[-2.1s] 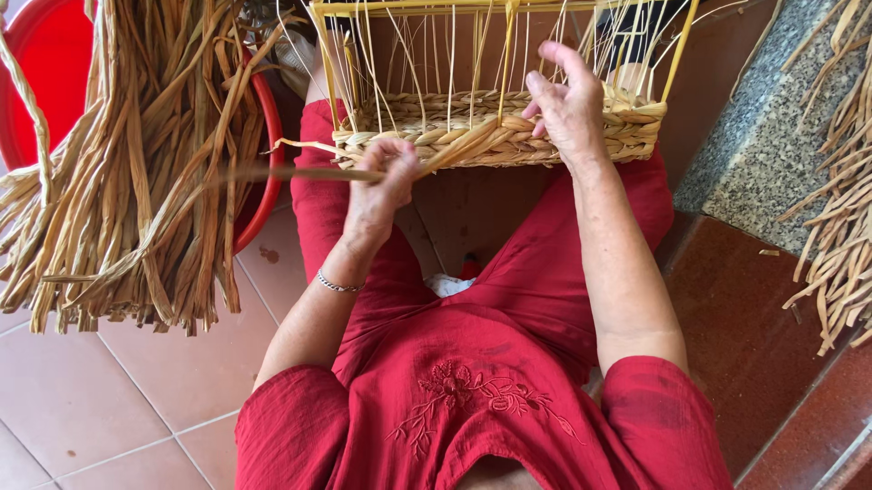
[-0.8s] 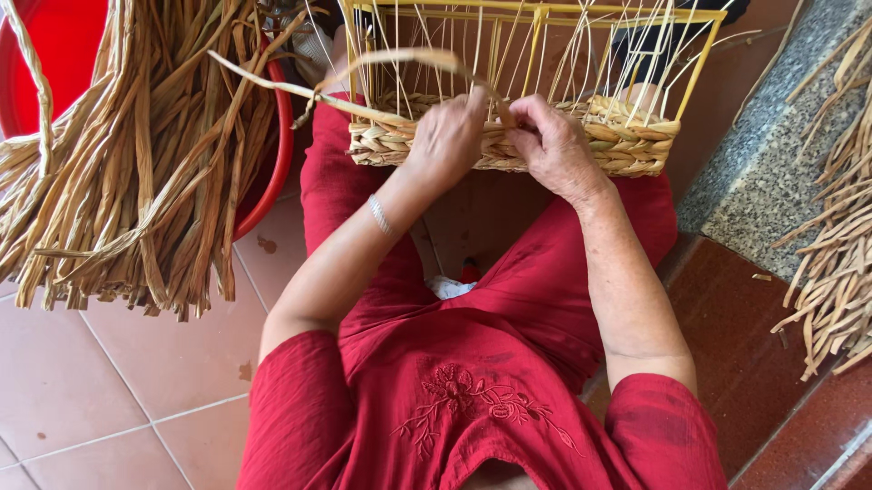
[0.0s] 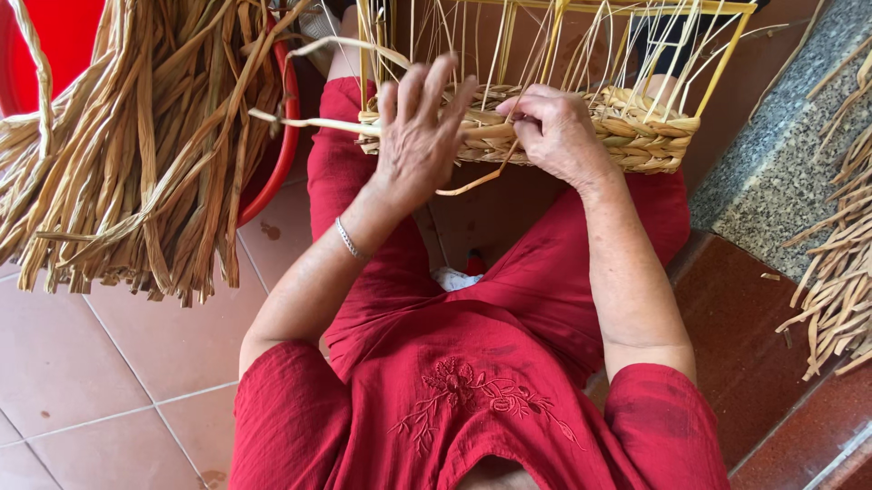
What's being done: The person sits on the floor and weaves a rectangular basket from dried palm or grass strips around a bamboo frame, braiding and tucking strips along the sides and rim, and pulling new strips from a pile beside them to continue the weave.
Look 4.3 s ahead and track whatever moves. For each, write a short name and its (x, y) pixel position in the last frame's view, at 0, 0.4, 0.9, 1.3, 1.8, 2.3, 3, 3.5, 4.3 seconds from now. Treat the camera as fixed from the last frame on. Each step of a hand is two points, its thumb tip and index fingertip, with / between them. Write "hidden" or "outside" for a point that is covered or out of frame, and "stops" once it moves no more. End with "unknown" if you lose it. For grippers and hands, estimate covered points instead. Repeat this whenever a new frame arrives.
woven basket with yellow frame: (538, 93) (539, 90) (539, 56) (529, 52) (534, 47) (543, 58) (542, 89) stops
long dried palm strip: (191, 157) (191, 157) (191, 157) (175, 122) (134, 158) (310, 118) (317, 181) (326, 162) (339, 135)
left hand: (463, 140)/(468, 93) (457, 168)/(465, 151) (281, 147)/(283, 174) (106, 186)/(142, 207) (17, 192)/(17, 190) (369, 114)/(369, 83) (405, 191)/(402, 181) (78, 112)/(70, 95) (498, 138)/(490, 130)
right hand: (517, 121)/(502, 117) (519, 94)/(518, 94) (535, 71)/(536, 70) (534, 60)/(534, 62) (539, 62)/(544, 45) (457, 131)/(461, 81) (438, 191)/(438, 182) (532, 111)/(535, 95) (516, 147)/(527, 144)

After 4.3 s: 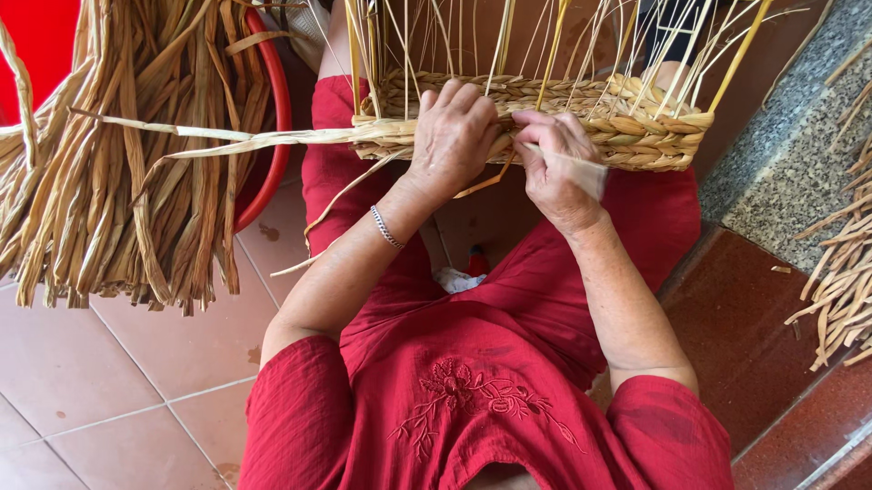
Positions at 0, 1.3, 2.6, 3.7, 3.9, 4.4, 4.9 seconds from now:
long dried palm strip: (327, 136) (313, 138) (309, 174) (306, 168) (296, 208) (341, 43) (328, 66)
left hand: (497, 130)/(488, 123) (467, 140)/(475, 124) (426, 146)/(429, 130) (420, 173)/(420, 155) (420, 151)/(419, 137) (450, 119)/(451, 107) (428, 77)/(440, 80)
right hand: (516, 141)/(527, 139) (498, 113)/(498, 103) (477, 103)/(493, 116) (483, 111)/(471, 99) (484, 123)/(471, 108) (477, 102)/(475, 96) (475, 99)/(470, 88)

